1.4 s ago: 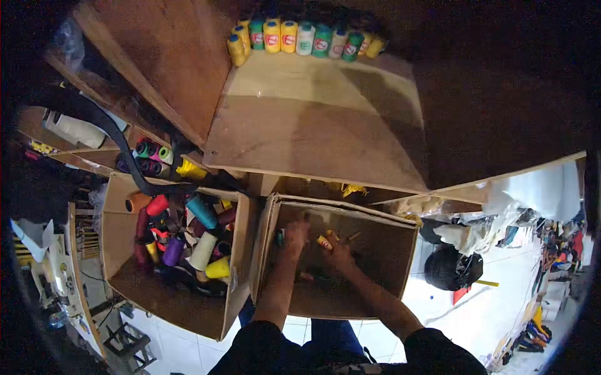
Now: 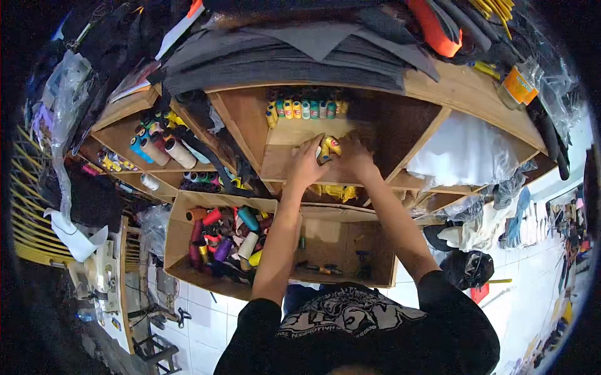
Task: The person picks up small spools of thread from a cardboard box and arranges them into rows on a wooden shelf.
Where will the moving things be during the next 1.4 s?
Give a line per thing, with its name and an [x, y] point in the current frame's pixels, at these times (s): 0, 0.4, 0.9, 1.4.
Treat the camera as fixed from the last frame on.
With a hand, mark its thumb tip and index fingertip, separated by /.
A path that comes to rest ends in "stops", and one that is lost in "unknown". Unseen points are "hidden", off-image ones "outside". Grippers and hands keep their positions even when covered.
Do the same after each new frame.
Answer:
yellow thread spool with red label: [333, 144] [333, 144] [343, 119] [344, 113]
right hand: [332, 157]/[340, 140] [330, 153]/[339, 142] [341, 126]/[346, 119] [332, 119]/[338, 118]

